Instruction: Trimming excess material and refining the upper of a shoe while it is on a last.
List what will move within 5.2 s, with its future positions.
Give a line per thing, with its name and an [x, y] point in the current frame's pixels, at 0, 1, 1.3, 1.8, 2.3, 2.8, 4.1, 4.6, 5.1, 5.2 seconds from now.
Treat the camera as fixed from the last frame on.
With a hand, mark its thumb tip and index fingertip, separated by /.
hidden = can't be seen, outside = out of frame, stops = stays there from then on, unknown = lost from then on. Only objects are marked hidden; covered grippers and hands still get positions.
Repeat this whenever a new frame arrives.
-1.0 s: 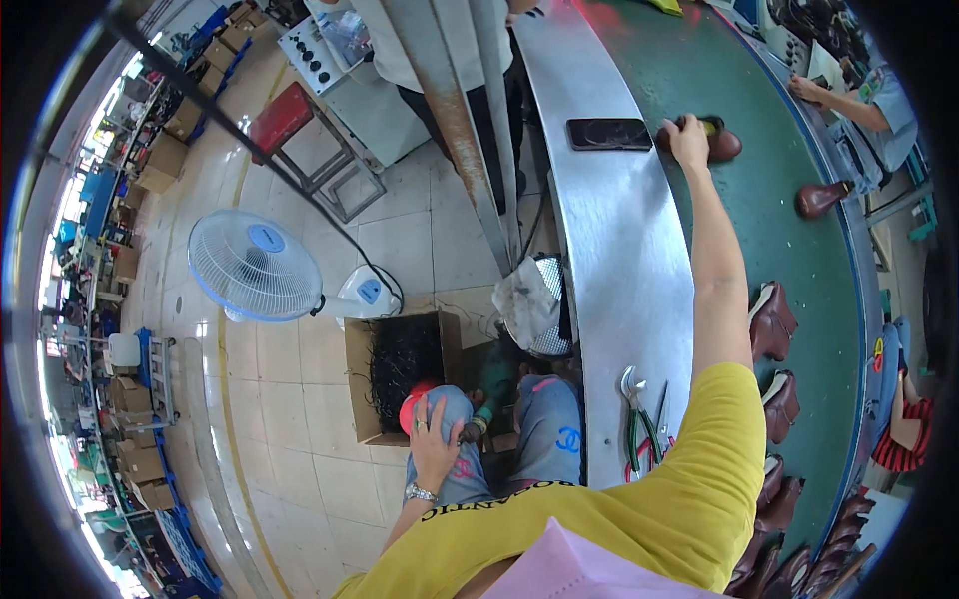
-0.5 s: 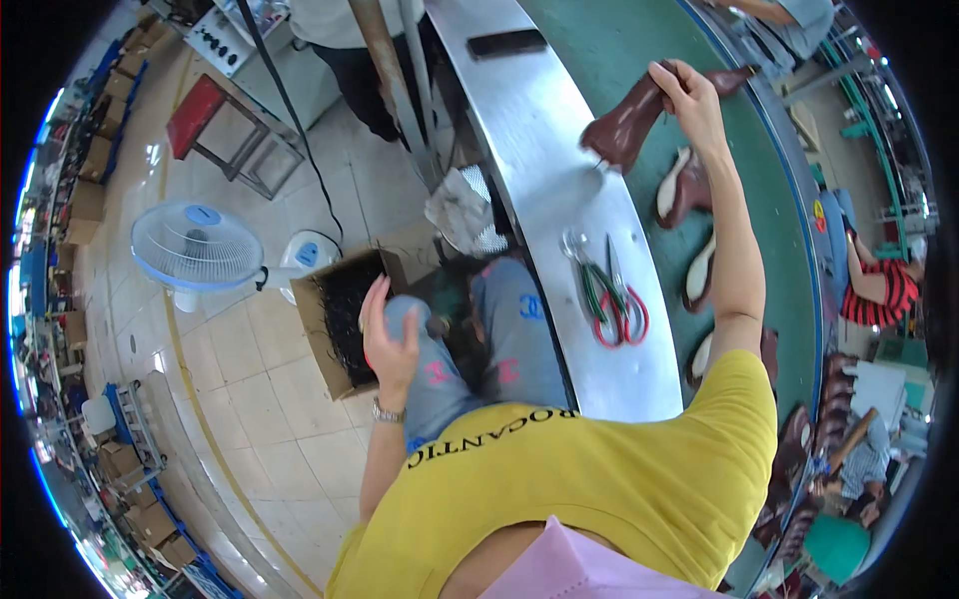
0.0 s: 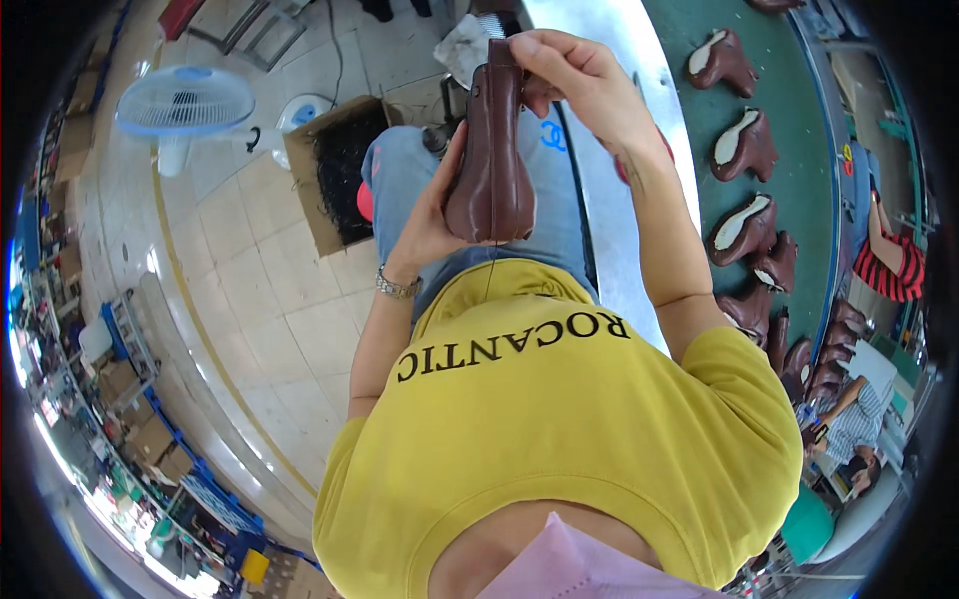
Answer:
brown leather boot on a last: [491, 150] [453, 184] [463, 180] [462, 185] [466, 183] [458, 183] [456, 181] [447, 183] stops
green-handled lasting pliers: [575, 105] [481, 137] [474, 123] [480, 108] [443, 95] [535, 44] [588, 88] [588, 88] [582, 89] [570, 86]
red-handled scissors: [641, 136] [641, 136] [641, 136] [641, 136] [641, 136] [641, 136] [476, 216] [635, 131] [623, 142] [623, 142]
left hand: [505, 247]/[463, 125] [423, 146]/[430, 133] [417, 127]/[401, 109] [401, 120]/[402, 106] [404, 124]/[402, 115] [394, 118]/[379, 99] [433, 186]/[369, 165] [396, 149]/[391, 146] [345, 147]/[323, 146] [401, 159]/[385, 170]
right hand: [518, 51]/[496, 59] [489, 146]/[473, 113] [465, 139]/[458, 98] [494, 130]/[466, 90] [474, 111]/[443, 75] [533, 70]/[539, 31] [487, 223]/[516, 259] [636, 150]/[653, 138] [590, 86]/[584, 83] [577, 100]/[579, 81]

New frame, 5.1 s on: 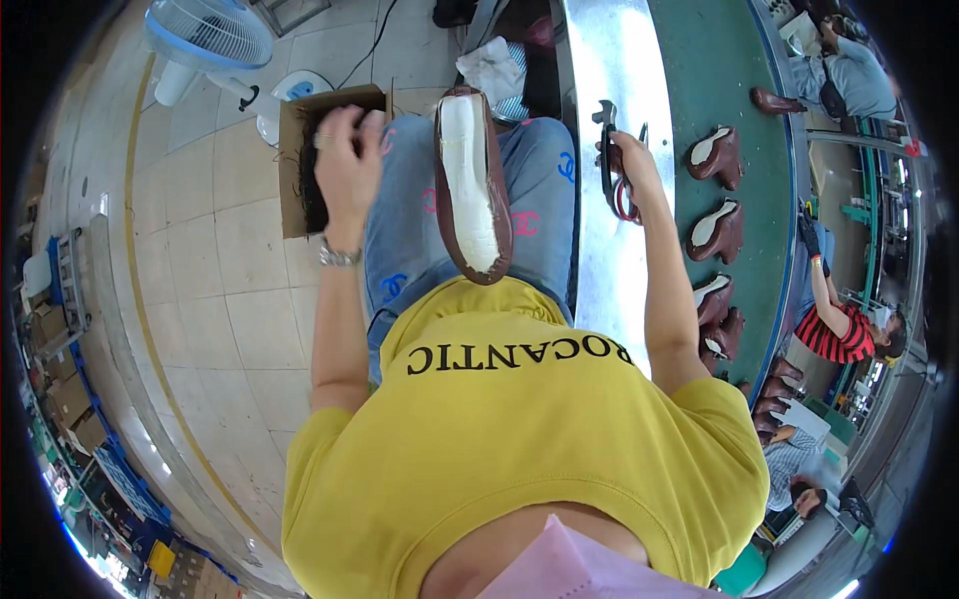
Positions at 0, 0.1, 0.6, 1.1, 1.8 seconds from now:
green-handled lasting pliers: [607, 138] [605, 132] [478, 175] [435, 117] [455, 163]
left hand: [383, 122]/[356, 115] [437, 151]/[409, 159] [450, 185]/[441, 184] [465, 153]/[463, 128] [453, 185]/[451, 159]
right hand: [607, 137]/[600, 132] [600, 146]/[601, 130] [516, 195]/[469, 157] [488, 138]/[438, 98] [496, 174]/[443, 147]

